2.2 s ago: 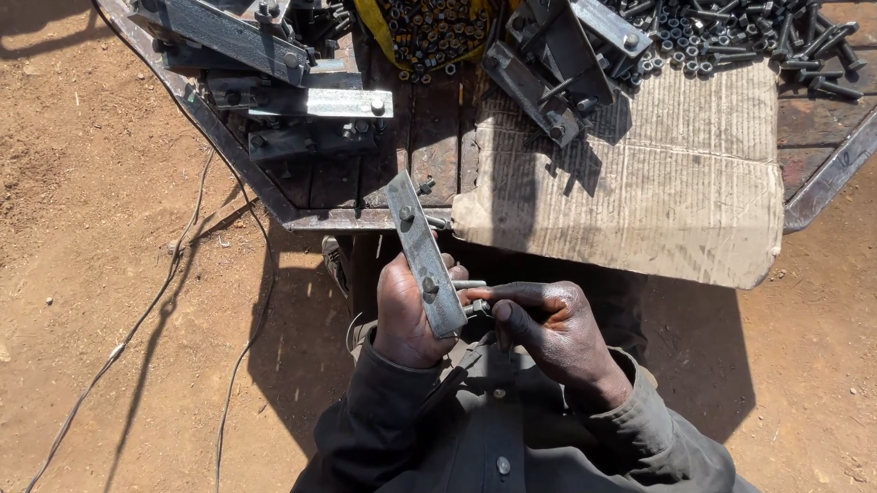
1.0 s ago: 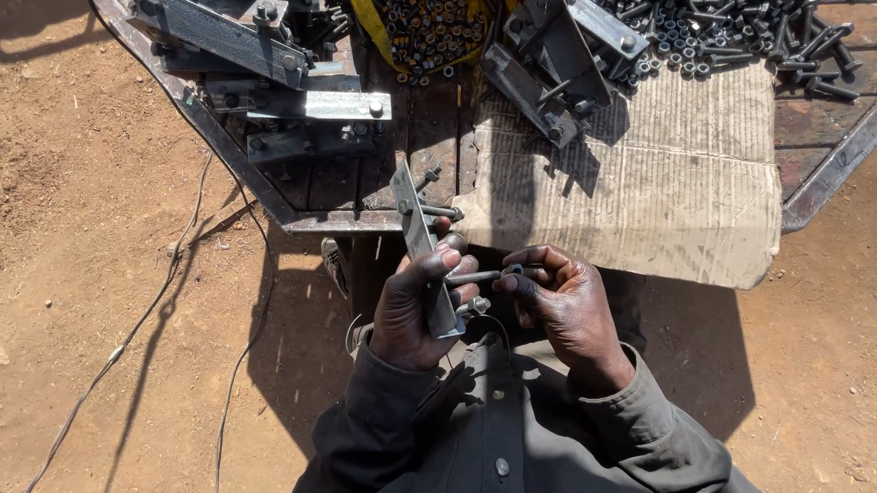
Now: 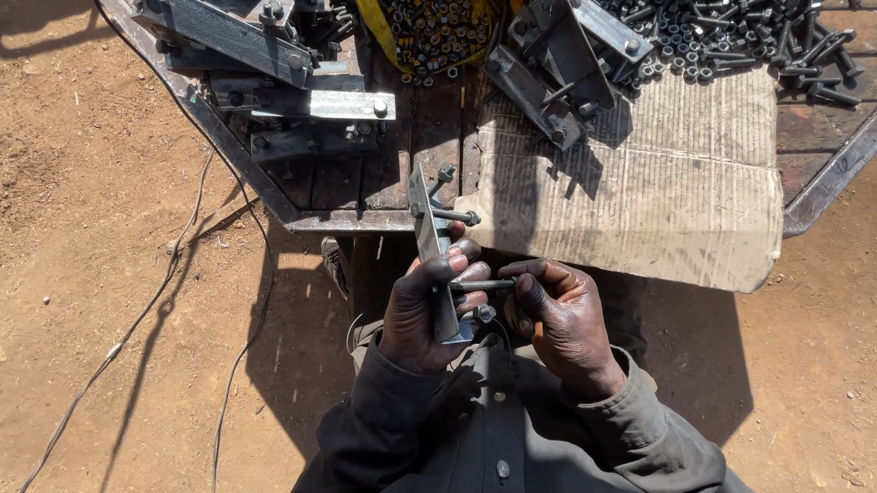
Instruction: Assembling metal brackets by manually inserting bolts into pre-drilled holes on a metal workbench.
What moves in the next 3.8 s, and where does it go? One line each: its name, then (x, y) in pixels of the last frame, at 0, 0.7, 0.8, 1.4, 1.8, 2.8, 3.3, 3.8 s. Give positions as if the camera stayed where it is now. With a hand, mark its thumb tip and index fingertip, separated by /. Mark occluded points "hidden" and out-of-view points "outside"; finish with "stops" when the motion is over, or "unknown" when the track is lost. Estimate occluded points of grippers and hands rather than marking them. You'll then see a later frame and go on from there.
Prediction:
small steel hex nut: (518, 282) (518, 286) (513, 283) (515, 284) (525, 284) (497, 275) stops
left hand: (467, 255)/(451, 244) (478, 261)/(461, 249) (469, 259)/(450, 251) (460, 258)/(447, 244) (477, 259)/(462, 243) (441, 259)/(425, 254) (443, 261)/(430, 254) (458, 259)/(437, 246)
right hand: (512, 277)/(503, 276) (534, 259)/(505, 282) (521, 272)/(505, 277) (519, 271)/(502, 283) (534, 257)/(518, 272) (519, 265)/(496, 265) (532, 266)/(519, 323) (524, 261)/(510, 299)

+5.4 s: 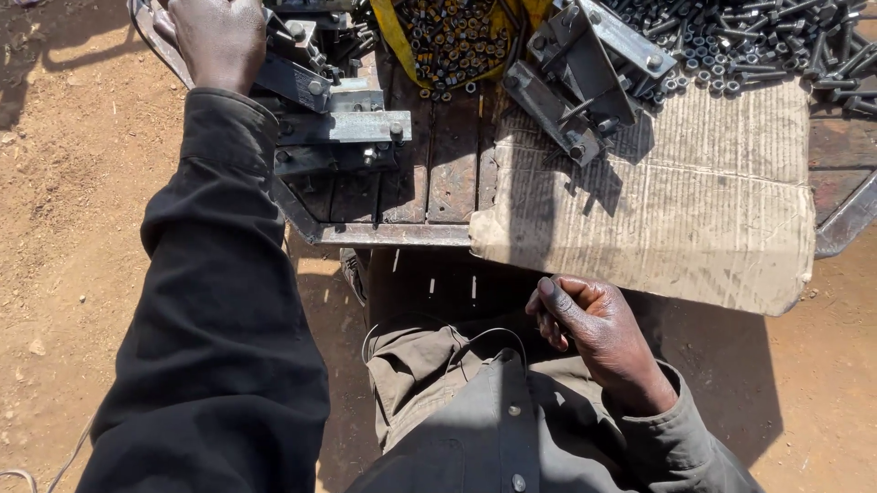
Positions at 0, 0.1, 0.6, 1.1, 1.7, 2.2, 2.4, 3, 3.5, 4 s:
steel angle bracket with bolts: (551, 114) (551, 114) (551, 114) (550, 114) (511, 206) (519, 260) (519, 267) (512, 275) (509, 280) (512, 318)
handful of hex nuts: hidden hidden hidden hidden hidden hidden hidden hidden (720, 150) (705, 175)
right hand: (542, 283)/(529, 317) (542, 282)/(530, 315) (579, 233)/(574, 253) (686, 94)/(709, 77) (675, 62)/(700, 53) (664, 129)/(685, 110) (634, 127)/(658, 118) (627, 138)/(641, 130) (744, 94)/(707, 105) (597, 221)/(567, 221)

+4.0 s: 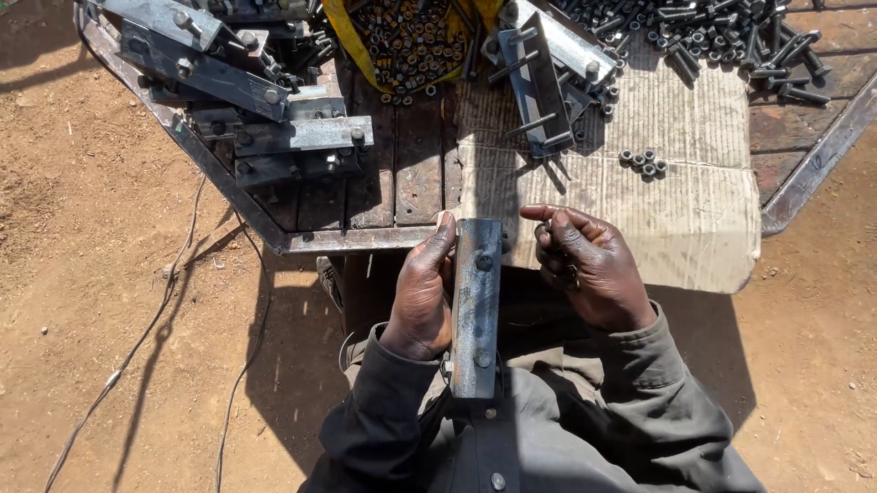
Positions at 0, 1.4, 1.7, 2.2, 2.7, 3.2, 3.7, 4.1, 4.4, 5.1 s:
steel angle bracket with bolts: (476, 310) (507, 327) (508, 331) (494, 323) (492, 332) (477, 317) (466, 315) (468, 315) (470, 317) (456, 317)
small steel hex nut: hidden (543, 256) (549, 257) (526, 248) (520, 257) (501, 240) (490, 235) (495, 234) (499, 239) (473, 234)
left hand: (456, 215)/(485, 226) (493, 234)/(519, 243) (498, 234)/(525, 247) (479, 231)/(507, 238) (477, 235)/(506, 243) (461, 226)/(496, 254) (480, 254)/(484, 228) (479, 260)/(487, 239) (492, 250)/(500, 235) (453, 245)/(458, 258)
right hand: (554, 212)/(528, 214) (534, 243)/(531, 257) (591, 227)/(551, 258) (566, 243)/(540, 253) (558, 246)/(533, 255) (552, 242)/(534, 235) (512, 267)/(497, 254) (515, 260)/(502, 265) (560, 234)/(512, 267) (531, 242)/(508, 282)

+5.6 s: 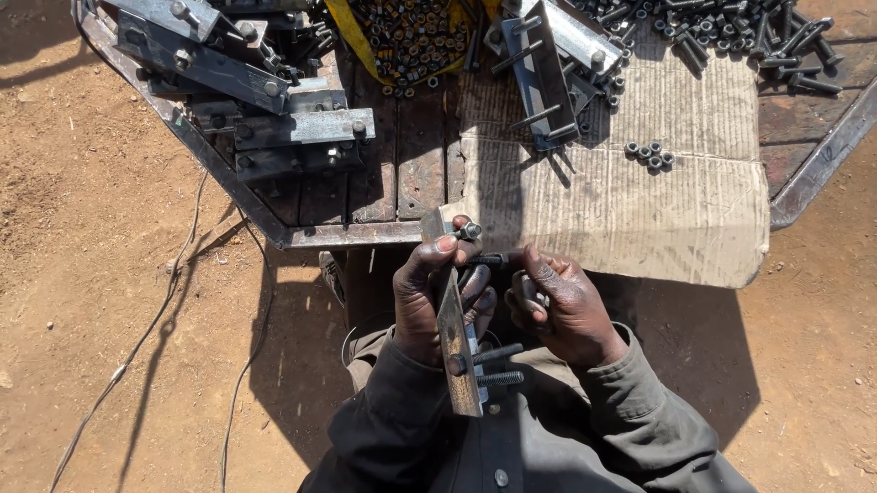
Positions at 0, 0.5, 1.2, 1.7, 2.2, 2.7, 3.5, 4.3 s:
steel angle bracket with bolts: (455, 314) (452, 311) (507, 267) (466, 258) (449, 260) (452, 255) (450, 256) (442, 259)
small steel hex nut: (503, 260) (498, 259) hidden hidden (468, 205) (471, 200) (471, 197) (458, 198)
small steel hex nut: hidden hidden hidden (562, 258) (517, 260) (523, 265) (515, 278) (505, 268)
left hand: (453, 239)/(451, 249) (454, 243)/(460, 234) (524, 256)/(509, 251) (494, 250)/(487, 241) (484, 258)/(472, 236) (494, 271)/(479, 239) (499, 281)/(474, 241) (486, 275)/(461, 236)
right hand: (525, 240)/(506, 273) (523, 249)/(505, 281) (513, 269)/(509, 288) (564, 248)/(550, 224) (553, 230)/(512, 262) (517, 257)/(519, 259) (513, 278)/(514, 282) (526, 255)/(516, 280)

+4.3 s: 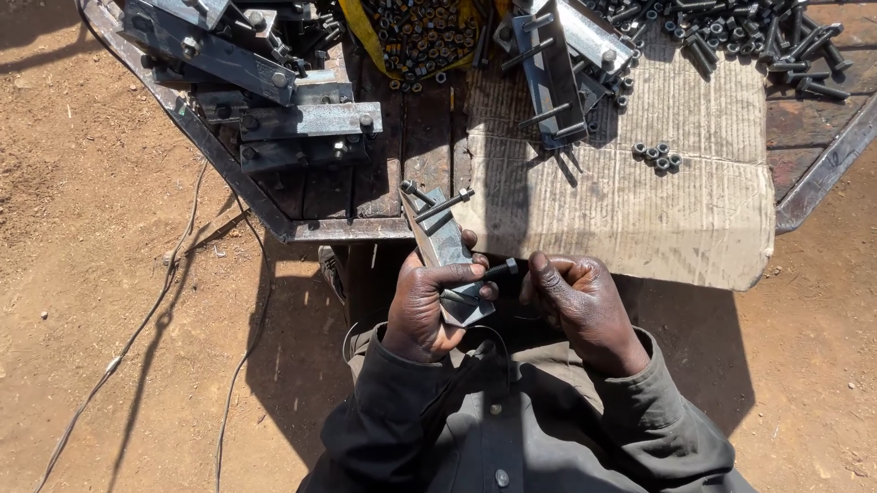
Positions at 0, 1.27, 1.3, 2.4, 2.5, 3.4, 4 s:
steel angle bracket with bolts: (448, 256) (465, 245) (470, 247) (429, 245) (438, 248) (417, 248) (415, 246)
small steel hex nut: hidden (540, 250) (536, 254) (481, 296) (486, 304) (473, 304) (464, 307)
left hand: (492, 272)/(467, 233) (497, 249)/(465, 232) (495, 247)/(465, 231) (417, 227)/(427, 232) (422, 230)/(432, 234) (400, 226)/(433, 222) (399, 223)/(424, 221)
right hand: (533, 253)/(521, 279) (545, 243)/(526, 243) (538, 248)/(523, 247) (472, 302)/(479, 300) (482, 287)/(486, 317) (492, 288)/(476, 291) (487, 289)/(472, 304)

